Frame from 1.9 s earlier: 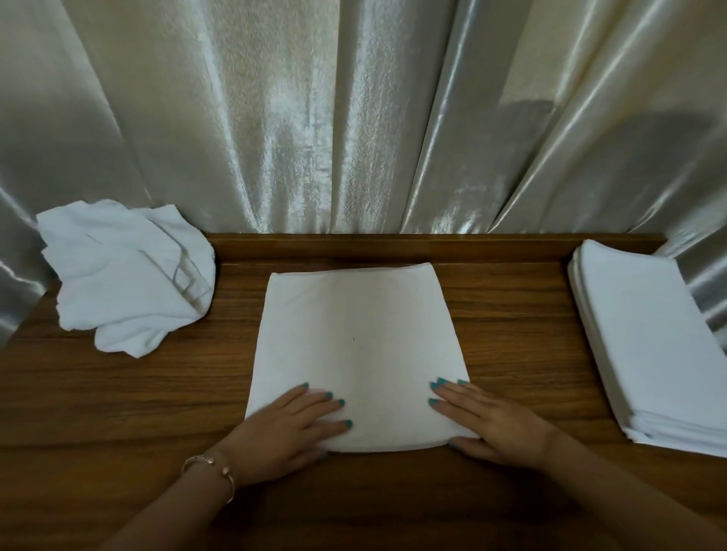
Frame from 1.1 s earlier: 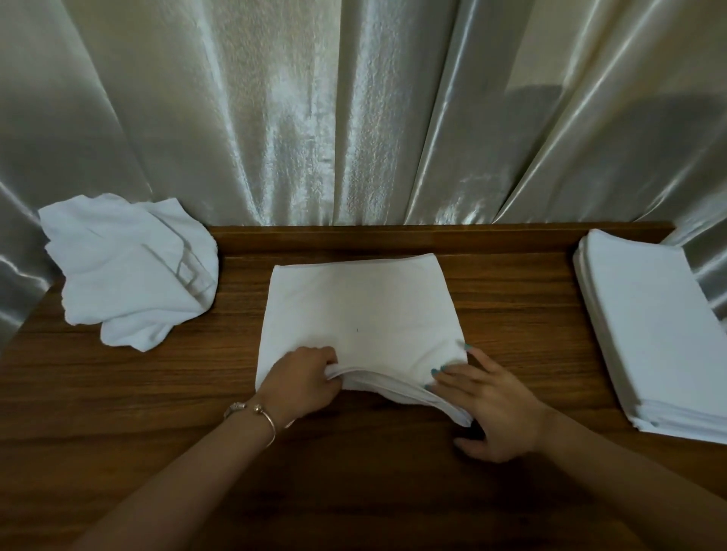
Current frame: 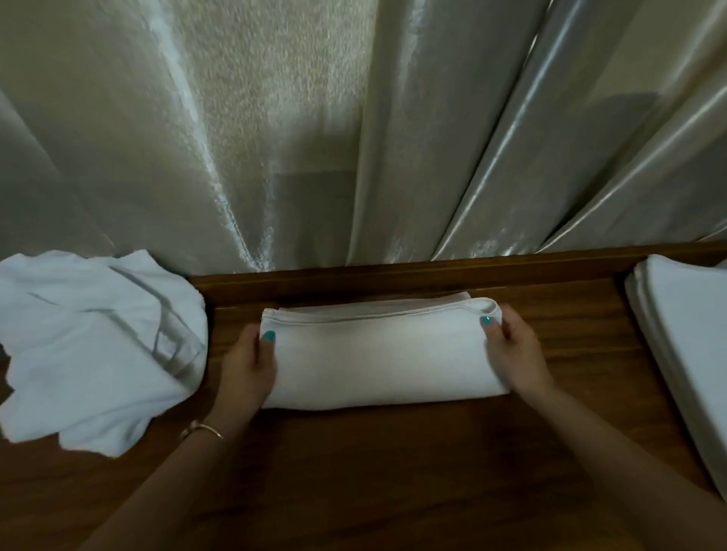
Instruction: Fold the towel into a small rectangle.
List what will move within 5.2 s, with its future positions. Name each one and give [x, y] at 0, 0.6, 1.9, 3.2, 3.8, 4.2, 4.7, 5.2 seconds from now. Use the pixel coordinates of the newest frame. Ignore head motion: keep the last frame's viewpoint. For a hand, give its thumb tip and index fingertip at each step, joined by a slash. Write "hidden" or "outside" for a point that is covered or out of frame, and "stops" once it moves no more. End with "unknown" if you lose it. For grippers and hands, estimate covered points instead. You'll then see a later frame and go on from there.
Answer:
white towel with frayed edge: [77, 347] [77, 347] [77, 347] [73, 339] outside outside outside hidden
left hand: [270, 332]/[271, 342] [293, 347]/[288, 356] [348, 334]/[319, 296] outside outside outside outside unknown
right hand: [483, 318]/[476, 323] [472, 307]/[476, 314] [425, 319]/[464, 290] [73, 380]/[176, 335] outside outside [0, 435]/outside unknown

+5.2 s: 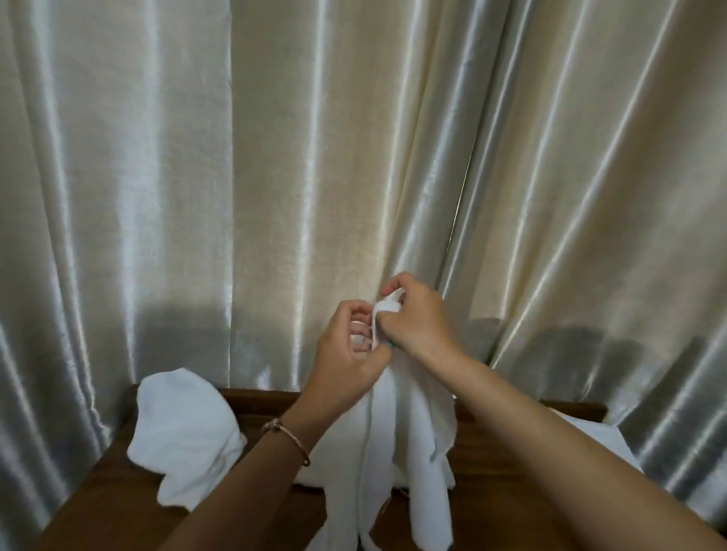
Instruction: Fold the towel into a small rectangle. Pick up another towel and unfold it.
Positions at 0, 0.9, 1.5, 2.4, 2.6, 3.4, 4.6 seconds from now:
white towel with frayed edge: [386, 437] [410, 402] [392, 394] [400, 401] [408, 420] [400, 408] [394, 417]
left hand: [388, 343]/[379, 309] [318, 349]/[306, 368] [331, 321]/[315, 335] [370, 310]/[355, 328] [360, 324]/[342, 332] [399, 299]/[417, 326] [397, 324]/[395, 327]
right hand: [383, 316]/[381, 295] [522, 306]/[516, 285] [514, 310]/[510, 325] [487, 348]/[478, 350] [473, 344]/[471, 348] [420, 327]/[401, 322] [446, 338]/[444, 328]

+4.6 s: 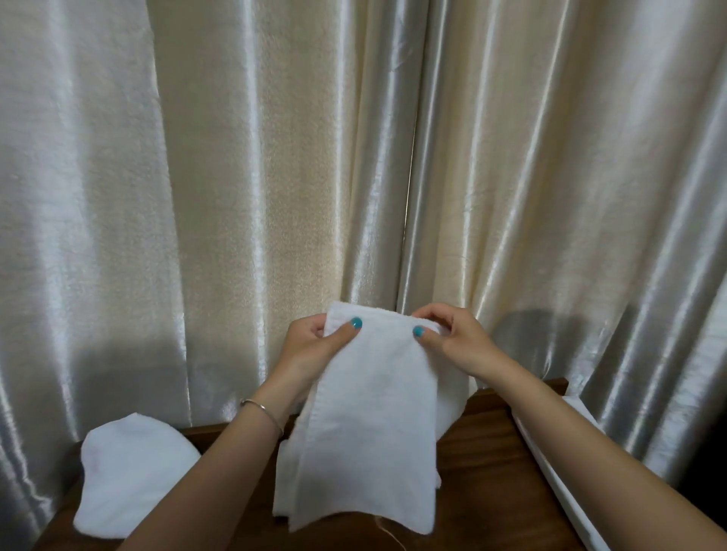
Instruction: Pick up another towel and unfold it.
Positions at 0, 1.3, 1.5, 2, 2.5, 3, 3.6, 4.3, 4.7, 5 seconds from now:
white towel with frayed edge: [369, 420] [381, 441] [372, 445] [326, 411] [333, 402] [345, 409] [376, 408] outside outside outside
left hand: [361, 325]/[360, 329] [378, 320]/[393, 318] [363, 317]/[379, 319] [270, 274]/[282, 271] [225, 310]/[243, 310] [239, 320]/[255, 321] [274, 336]/[288, 342] outside outside outside
right hand: [411, 332]/[408, 323] [373, 313]/[384, 313] [370, 321]/[370, 317] [407, 421]/[431, 420] [434, 342]/[437, 336] [467, 339]/[467, 328] [470, 333]/[476, 329] outside outside outside

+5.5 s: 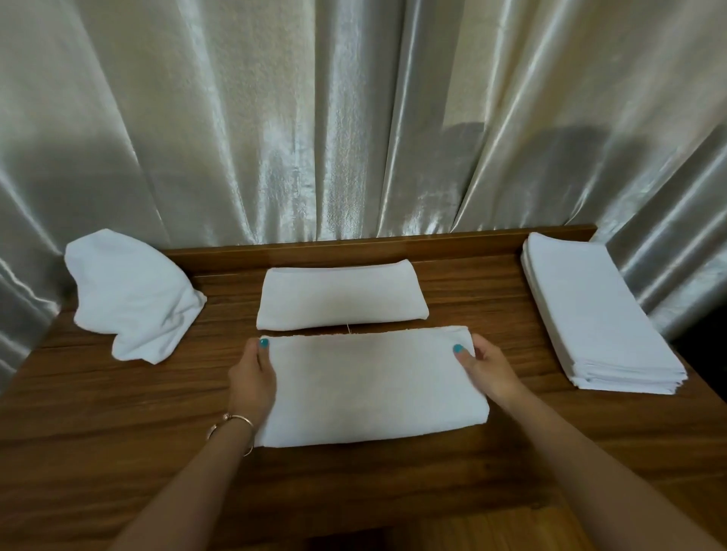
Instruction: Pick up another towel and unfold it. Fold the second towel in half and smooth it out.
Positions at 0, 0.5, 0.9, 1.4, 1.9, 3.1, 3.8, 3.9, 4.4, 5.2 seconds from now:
white towel with frayed edge: [369, 386] [360, 379] [358, 376] [362, 381] [365, 382] [337, 295] [343, 287] stops
white towel with small label: [133, 295] [133, 295] [133, 295] [133, 295] [133, 295] [133, 295] [133, 295] [133, 295] [140, 301] [165, 335]
left hand: [262, 344]/[271, 358] [270, 345]/[266, 345] [304, 356]/[301, 336] [330, 377]/[317, 345] [317, 366]/[281, 349] [274, 274]/[268, 288] [346, 294]/[324, 284] [346, 295]/[325, 288] [180, 267]/[114, 241] [150, 364]/[147, 382]
right hand: [455, 346]/[449, 341] [441, 338]/[449, 333] [389, 348]/[390, 325] [395, 362]/[399, 329] [425, 354]/[458, 341] [412, 265]/[419, 271] [370, 279]/[384, 257] [369, 280]/[384, 257] [344, 273]/[361, 257] [137, 276]/[185, 265]

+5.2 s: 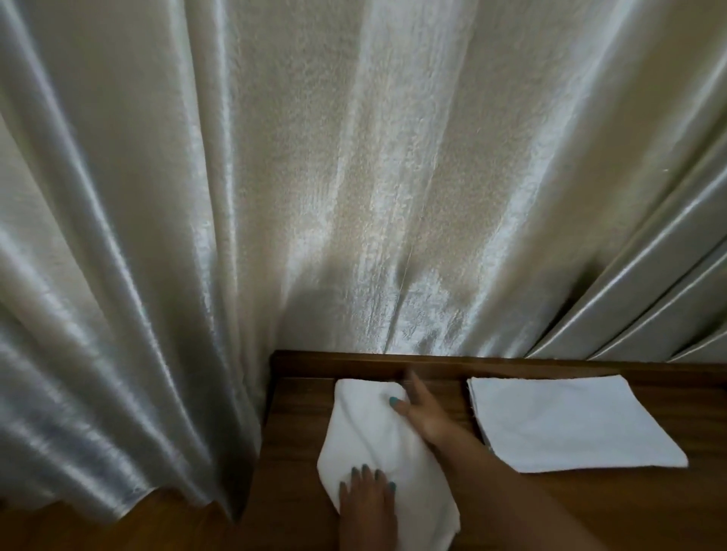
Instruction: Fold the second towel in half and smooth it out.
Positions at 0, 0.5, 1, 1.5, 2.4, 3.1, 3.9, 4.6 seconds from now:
white towel with small label: [384, 457] [452, 498] outside outside outside outside outside [683, 425]
left hand: [398, 505]/[388, 525] [487, 391]/[499, 378] outside outside outside outside [584, 369]/[591, 389] [465, 336]/[461, 356]
right hand: [383, 397]/[403, 378] [487, 430]/[482, 435] outside outside outside outside outside outside

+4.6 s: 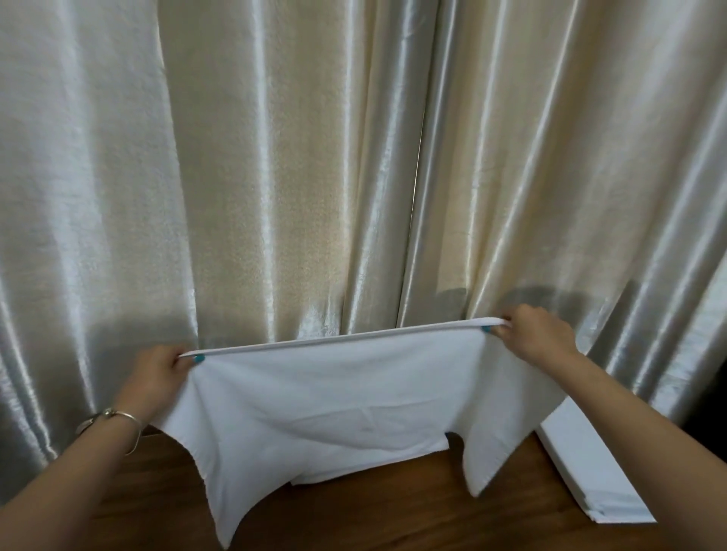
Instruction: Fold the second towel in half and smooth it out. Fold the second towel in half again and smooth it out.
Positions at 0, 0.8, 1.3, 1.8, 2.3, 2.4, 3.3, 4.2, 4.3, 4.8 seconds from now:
white towel with small label: [352, 398] [346, 418] [350, 454] [356, 455] [364, 468] [368, 469] [314, 441] [341, 390] [344, 397] [357, 419]
right hand: [489, 324]/[504, 334] [530, 343]/[544, 348] [431, 321]/[429, 332] [346, 371]/[368, 367] [353, 349]/[354, 351] [348, 345]/[352, 346] [343, 384]/[363, 390] [441, 353]/[440, 355] [449, 344]/[447, 346] [469, 346]/[460, 339]

